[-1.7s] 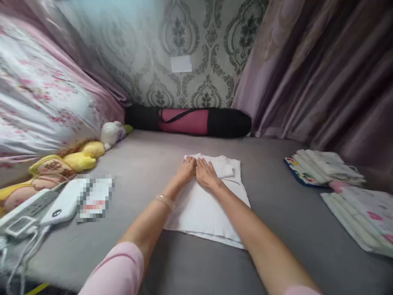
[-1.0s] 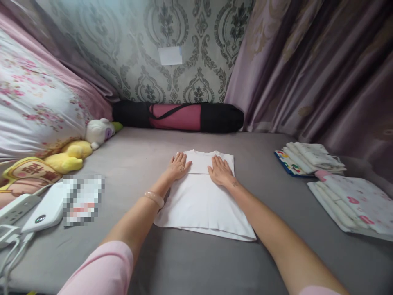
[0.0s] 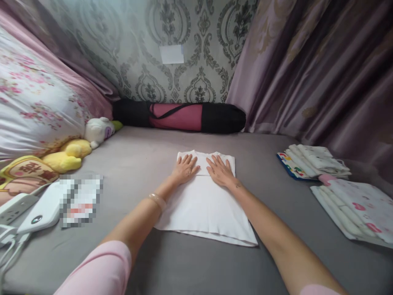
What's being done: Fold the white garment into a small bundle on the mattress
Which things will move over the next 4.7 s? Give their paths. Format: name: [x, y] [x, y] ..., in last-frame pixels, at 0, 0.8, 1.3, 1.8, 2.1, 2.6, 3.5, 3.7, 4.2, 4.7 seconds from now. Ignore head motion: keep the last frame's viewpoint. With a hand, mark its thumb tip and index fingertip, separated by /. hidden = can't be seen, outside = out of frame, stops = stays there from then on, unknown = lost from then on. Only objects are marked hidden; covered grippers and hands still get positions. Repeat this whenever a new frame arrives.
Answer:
white garment: [206, 196] [206, 196] [206, 196] [206, 196] [205, 195] [205, 190] [207, 171] [208, 170] stops
left hand: [199, 166]/[196, 157] [173, 194]/[167, 179] [168, 214]/[160, 218] [166, 220]/[170, 212] [156, 232]/[169, 216] [161, 210]/[162, 209] [178, 157]/[179, 160] [180, 155]/[181, 157] [181, 154]/[182, 155] [181, 153]/[178, 162]
right hand: [208, 167]/[207, 158] [219, 208]/[213, 192] [240, 249]/[229, 230] [254, 247]/[246, 237] [256, 247]/[245, 232] [263, 230]/[253, 226] [240, 162]/[239, 160] [237, 161]/[237, 160] [235, 159]/[237, 161] [238, 158]/[236, 167]

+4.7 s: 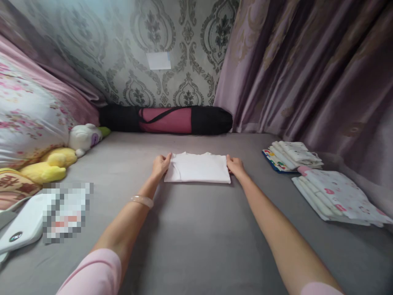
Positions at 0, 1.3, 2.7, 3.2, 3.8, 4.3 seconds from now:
left hand: [172, 155]/[170, 164] [160, 180]/[159, 183] [162, 169]/[162, 174] [163, 171]/[161, 173] [184, 165]/[185, 163] [185, 165]/[180, 158]
right hand: [227, 157]/[226, 165] [230, 184]/[232, 186] [171, 164]/[173, 158] [168, 165]/[172, 157] [187, 168]/[187, 160] [194, 170]/[194, 161]

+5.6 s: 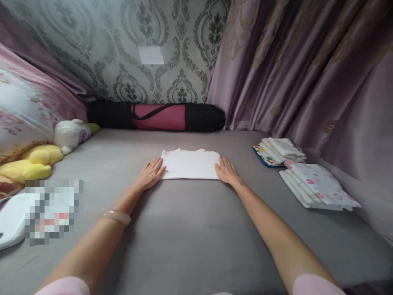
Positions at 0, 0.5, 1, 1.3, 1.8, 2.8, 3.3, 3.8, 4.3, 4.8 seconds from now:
left hand: [164, 168]/[162, 160] [162, 169]/[161, 161] [161, 170]/[162, 162] [161, 170]/[162, 162] [161, 170]/[162, 162] [160, 170]/[162, 162] [156, 167]/[157, 158] [159, 170]/[163, 162] stops
right hand: [217, 165]/[221, 158] [207, 160]/[208, 152] [206, 162]/[209, 155] [194, 162]/[195, 154] [190, 161]/[192, 154] [170, 162]/[173, 155] [158, 162]/[162, 153] [174, 158]/[174, 151] [184, 162]/[186, 154] [202, 164]/[204, 157]

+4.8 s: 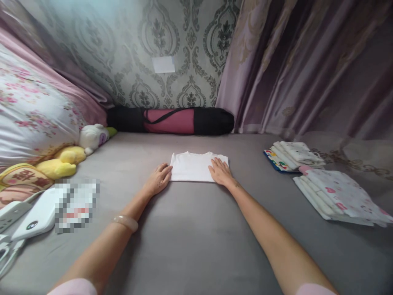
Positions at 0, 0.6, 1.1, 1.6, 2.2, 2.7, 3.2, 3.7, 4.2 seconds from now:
white garment: [200, 167] [199, 168] [200, 168] [202, 184] [200, 184] [199, 182] [185, 183] [182, 181] [180, 184]
left hand: [170, 173]/[173, 168] [169, 171]/[166, 174] [171, 170]/[168, 177] [167, 187]/[160, 198] [192, 180]/[198, 171] [199, 178]/[200, 169] [187, 183]/[186, 169] [162, 184]/[167, 193] [169, 194]/[164, 189]
right hand: [210, 167]/[212, 160] [229, 172]/[230, 175] [225, 175]/[226, 180] [228, 194]/[235, 197] [225, 177]/[227, 180] [217, 170]/[213, 170] [178, 173]/[180, 168] [166, 180]/[172, 173] [169, 180]/[164, 174]

